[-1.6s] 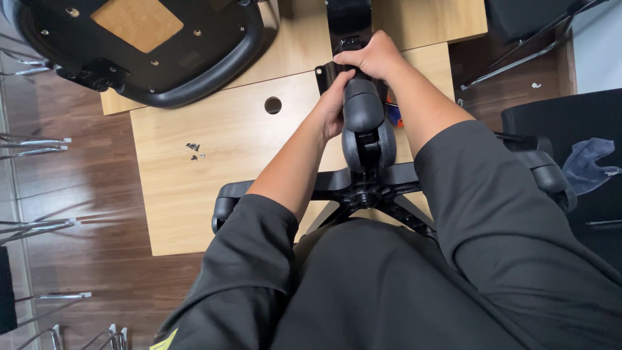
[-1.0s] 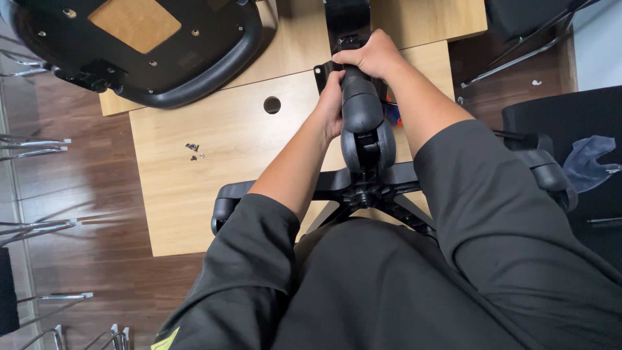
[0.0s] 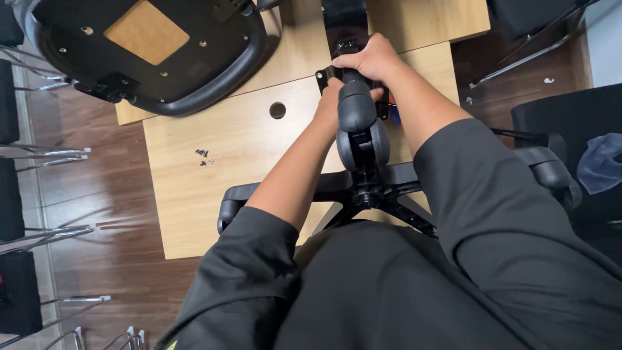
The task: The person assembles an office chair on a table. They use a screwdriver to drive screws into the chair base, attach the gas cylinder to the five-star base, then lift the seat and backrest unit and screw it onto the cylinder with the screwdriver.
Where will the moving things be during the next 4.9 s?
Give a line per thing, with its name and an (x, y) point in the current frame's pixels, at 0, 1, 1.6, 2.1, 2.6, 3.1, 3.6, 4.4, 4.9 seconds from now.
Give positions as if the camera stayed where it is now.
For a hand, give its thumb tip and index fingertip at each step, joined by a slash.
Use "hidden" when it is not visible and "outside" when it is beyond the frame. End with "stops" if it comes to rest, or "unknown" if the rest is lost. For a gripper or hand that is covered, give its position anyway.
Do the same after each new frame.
left hand: (375, 89)/(349, 95) (361, 88)/(369, 95) (354, 79)/(368, 92) (356, 83)/(369, 93) (356, 80)/(372, 93) (380, 97)/(343, 91) (376, 81)/(354, 92) (351, 73)/(367, 89) (362, 72)/(369, 91)

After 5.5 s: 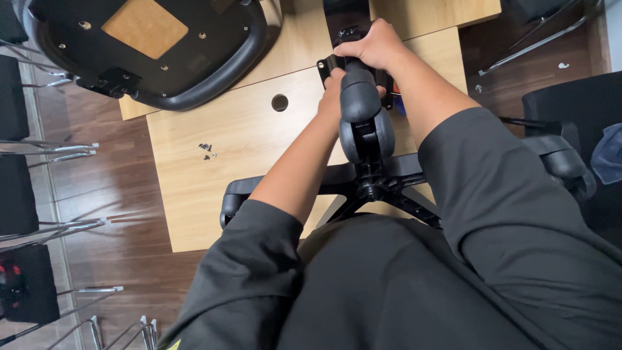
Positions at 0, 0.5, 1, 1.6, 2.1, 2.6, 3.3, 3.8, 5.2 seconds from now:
left hand: (387, 86)/(349, 85) (364, 71)/(375, 82) (383, 93)/(362, 90) (386, 81)/(347, 79) (362, 69)/(374, 82) (378, 84)/(362, 89) (363, 78)/(370, 89) (364, 76)/(371, 86) (359, 71)/(370, 85)

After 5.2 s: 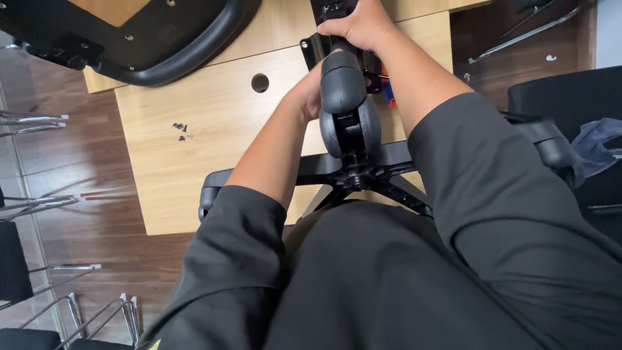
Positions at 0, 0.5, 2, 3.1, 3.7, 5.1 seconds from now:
left hand: (349, 48)/(360, 64) (347, 48)/(354, 64) (367, 56)/(361, 67) (350, 49)/(356, 62) (349, 49)/(353, 62) (358, 58)/(359, 62)

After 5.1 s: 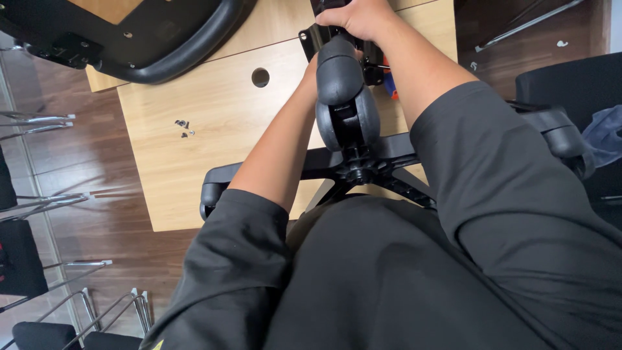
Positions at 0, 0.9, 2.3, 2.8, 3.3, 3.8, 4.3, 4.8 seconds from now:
left hand: (357, 51)/(358, 56) (364, 56)/(361, 59) (362, 56)/(361, 60) (365, 53)/(361, 58) (364, 55)/(363, 61) (355, 52)/(364, 62) (361, 67)/(369, 71) (345, 89)/(349, 89)
right hand: (318, 20)/(329, 15) (320, 19)/(329, 20) (319, 18)/(326, 20) (320, 19)/(328, 26) (321, 18)/(329, 19) (320, 18)/(329, 17) (322, 23)/(335, 27) (367, 17)/(368, 9)

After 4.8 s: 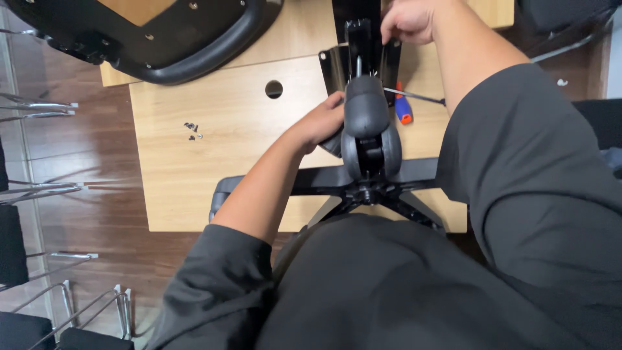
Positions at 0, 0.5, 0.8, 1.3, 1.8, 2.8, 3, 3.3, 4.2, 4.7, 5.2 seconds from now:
black five-star chair base with mechanism and back bracket: (367, 190) (373, 184) (373, 185) (376, 185) (382, 192) (342, 220) stops
black cylindrical tension knob: (332, 144) (336, 149) (337, 147) (347, 143) (340, 123) (224, 143) (198, 166) (162, 170) (194, 168) (205, 163) (205, 159)
long silver bolt: (359, 66) (359, 66) (366, 70) (364, 61) hidden hidden (26, 323) (20, 260) (150, 179) (176, 172) (186, 166)
left hand: (358, 104)/(361, 104) (370, 123)/(378, 111) (369, 113)/(375, 111) (373, 108)/(377, 105) (356, 104)/(353, 101) (218, 184)/(171, 165) (188, 206)/(141, 193) (152, 196)/(113, 185) (205, 179)/(174, 165) (211, 169)/(192, 158) (219, 163)/(198, 154)
right hand: (383, 39)/(385, 32) (374, 39)/(370, 41) (371, 39)/(371, 42) (363, 17)/(365, 18) outside/(372, 4) unknown

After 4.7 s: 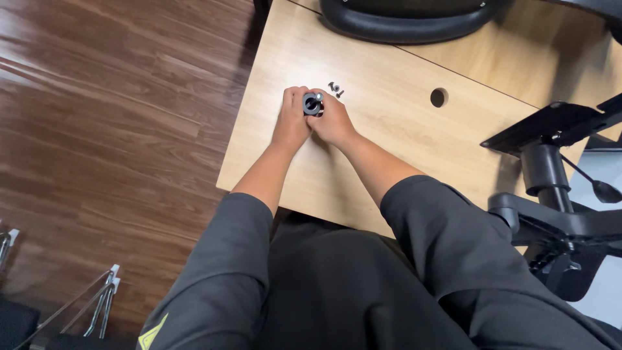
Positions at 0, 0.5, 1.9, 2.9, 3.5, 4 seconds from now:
black five-star chair base with mechanism and back bracket: (564, 231) (564, 231) (564, 231) (539, 163) (531, 169) (530, 173)
black cylindrical tension knob: (312, 104) (308, 98) (354, 18) stops
long silver bolt: (318, 99) (314, 96) (364, 0) stops
left hand: (310, 114)/(308, 90) (318, 113)/(301, 88) (610, 67)/(589, 59) (579, 28)/(572, 22) (566, 32)/(554, 31) (563, 31)/(551, 31)
right hand: (307, 117)/(309, 93) (321, 119)/(327, 95) unknown

